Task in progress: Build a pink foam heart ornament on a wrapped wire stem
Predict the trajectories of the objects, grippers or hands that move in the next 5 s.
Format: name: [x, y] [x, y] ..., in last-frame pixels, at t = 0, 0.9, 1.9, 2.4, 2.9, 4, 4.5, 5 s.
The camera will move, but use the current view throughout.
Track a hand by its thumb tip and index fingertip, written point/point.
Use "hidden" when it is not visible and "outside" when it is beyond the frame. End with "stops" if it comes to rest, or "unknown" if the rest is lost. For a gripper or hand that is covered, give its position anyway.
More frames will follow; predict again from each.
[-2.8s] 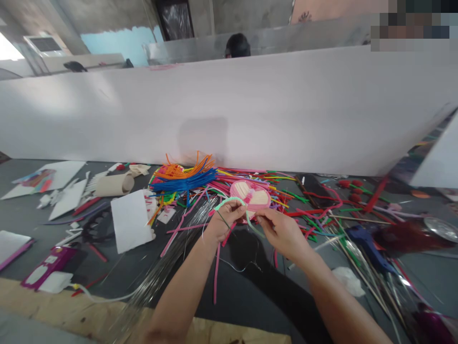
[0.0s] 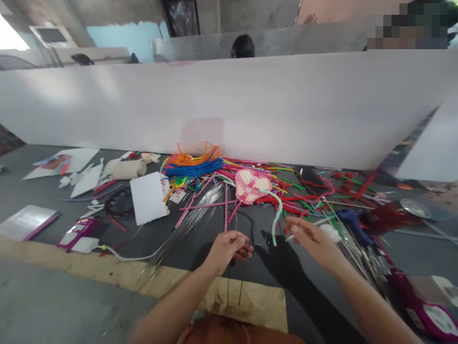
mint green pipe cleaner: [280, 204] [289, 214] [288, 223] [288, 223] [288, 223] [288, 223] [288, 223] [288, 218]
dark green wire stem: [229, 263] [241, 255] [260, 264] stops
long pink pipe cleaner: [226, 220] [226, 220] [226, 220] [226, 220] [226, 220] [213, 217] [206, 215] [206, 215]
thin bent silver wire: [257, 240] [259, 257] [252, 232] stops
left hand: [249, 236]/[248, 243] [244, 239]/[247, 238] [182, 240]/[186, 239] unknown
right hand: [291, 228]/[284, 221] [272, 234]/[271, 239] [329, 282]/[319, 272] [364, 295]/[349, 284] [342, 284]/[330, 276] [315, 282]/[306, 276] [316, 260]/[305, 251] [281, 222]/[277, 231]

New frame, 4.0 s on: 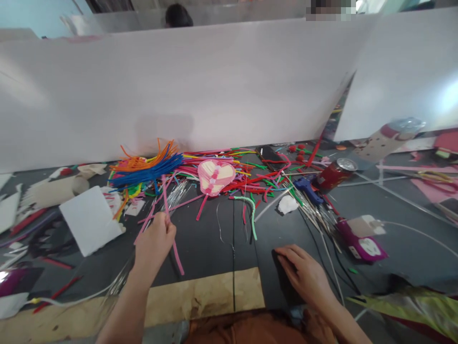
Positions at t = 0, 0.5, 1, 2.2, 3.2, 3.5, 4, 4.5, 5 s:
long pink pipe cleaner: [170, 226] [161, 227] stops
straight silver wire: hidden hidden hidden hidden [283, 182] [289, 187] [272, 188] [246, 204] [265, 178]
left hand: [171, 224]/[169, 226] [199, 240]/[204, 246] [215, 250]/[217, 256] [204, 223]/[210, 223] [245, 178]/[244, 183] [233, 157]/[233, 162] [223, 175]/[219, 179] [233, 196]/[232, 197] [215, 212]/[215, 208]
right hand: [281, 256]/[274, 252] [276, 237]/[268, 231] [241, 211]/[241, 220] [262, 206]/[252, 205] [298, 186]/[295, 183] [298, 187]/[298, 185] [295, 189]/[291, 189] [251, 208]/[247, 209] [272, 196]/[267, 196]

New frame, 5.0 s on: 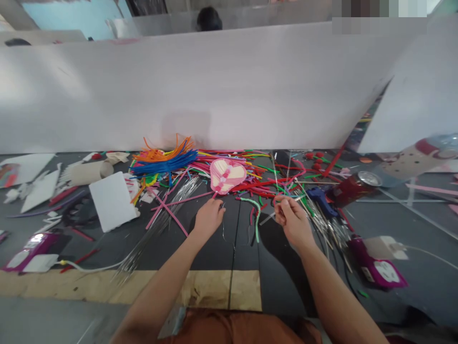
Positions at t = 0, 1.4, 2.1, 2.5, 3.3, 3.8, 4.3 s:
mint green pipe cleaner: [258, 209] [257, 203] [225, 193] [235, 185] [230, 171] [236, 175] [225, 189]
dark green wire stem: [233, 254] [220, 244] [197, 226] [193, 213] [212, 211] [220, 188] hidden
thin bent silver wire: [223, 232] [217, 232] [203, 225] [199, 219] [212, 208] [221, 201] hidden
left hand: [222, 209]/[223, 205] [219, 193]/[220, 197] [201, 186]/[199, 183] [199, 180]/[199, 176] [214, 205]/[215, 202] [197, 190]/[186, 178] [225, 183]/[225, 187]
right hand: [281, 200]/[276, 200] [274, 195]/[270, 191] [260, 178]/[259, 176] [235, 183]/[235, 189] [232, 178]/[230, 183] [232, 179]/[233, 188] [227, 193]/[225, 196]

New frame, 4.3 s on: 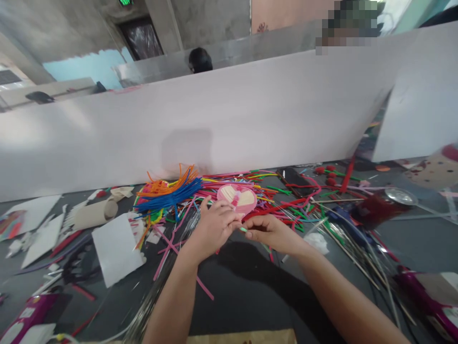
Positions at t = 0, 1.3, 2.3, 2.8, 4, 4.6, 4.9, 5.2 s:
mint green pipe cleaner: [242, 228] [238, 233] [240, 215] [255, 221] [233, 204] stops
thin bent silver wire: hidden hidden [233, 257] [246, 282] hidden hidden hidden hidden
left hand: [241, 222]/[241, 224] [236, 224]/[234, 230] [235, 208]/[236, 215] [250, 220]/[251, 228] [230, 211]/[231, 215] [237, 210]/[237, 215] stops
right hand: [245, 235]/[243, 237] [252, 230]/[244, 228] [254, 222]/[251, 224] [266, 211]/[265, 213] [258, 221]/[248, 219] [249, 226]/[244, 208] [250, 224]/[243, 209] [252, 223]/[243, 213]

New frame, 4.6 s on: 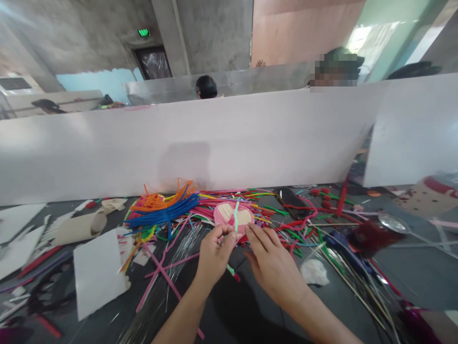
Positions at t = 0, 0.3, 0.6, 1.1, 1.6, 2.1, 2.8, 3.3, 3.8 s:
mint green pipe cleaner: [235, 225] [238, 225] [235, 225] [232, 226] [235, 228] [234, 229] [231, 236] [237, 240] [239, 239]
dark green wire stem: hidden hidden hidden [254, 240] [248, 258] [248, 260] hidden hidden hidden
right hand: [247, 249]/[242, 230] [249, 248]/[242, 231] [251, 246]/[242, 235] [249, 246]/[246, 223] [247, 245]/[239, 230] [243, 248]/[236, 231] [238, 249]/[235, 241] [239, 249]/[235, 246] [240, 246]/[238, 248]

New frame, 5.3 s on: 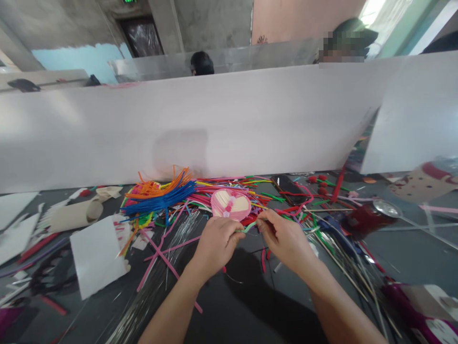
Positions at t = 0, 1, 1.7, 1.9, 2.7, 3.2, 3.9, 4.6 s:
mint green pipe cleaner: [247, 228] [243, 226] [238, 224] [238, 224] [231, 221] [231, 220] [229, 219] [232, 225]
left hand: [244, 233]/[245, 233] [238, 228]/[238, 232] [239, 228]/[237, 232] [238, 227]/[237, 232] [225, 219]/[227, 222] [224, 218]/[227, 221] [222, 217]/[225, 218] [226, 220]/[230, 223]
right hand: [260, 222]/[258, 225] [258, 222]/[249, 216] [243, 230]/[237, 225] [243, 230]/[236, 228] [242, 233]/[236, 228] [235, 239]/[231, 228] [238, 238]/[230, 224] [243, 236]/[232, 236]

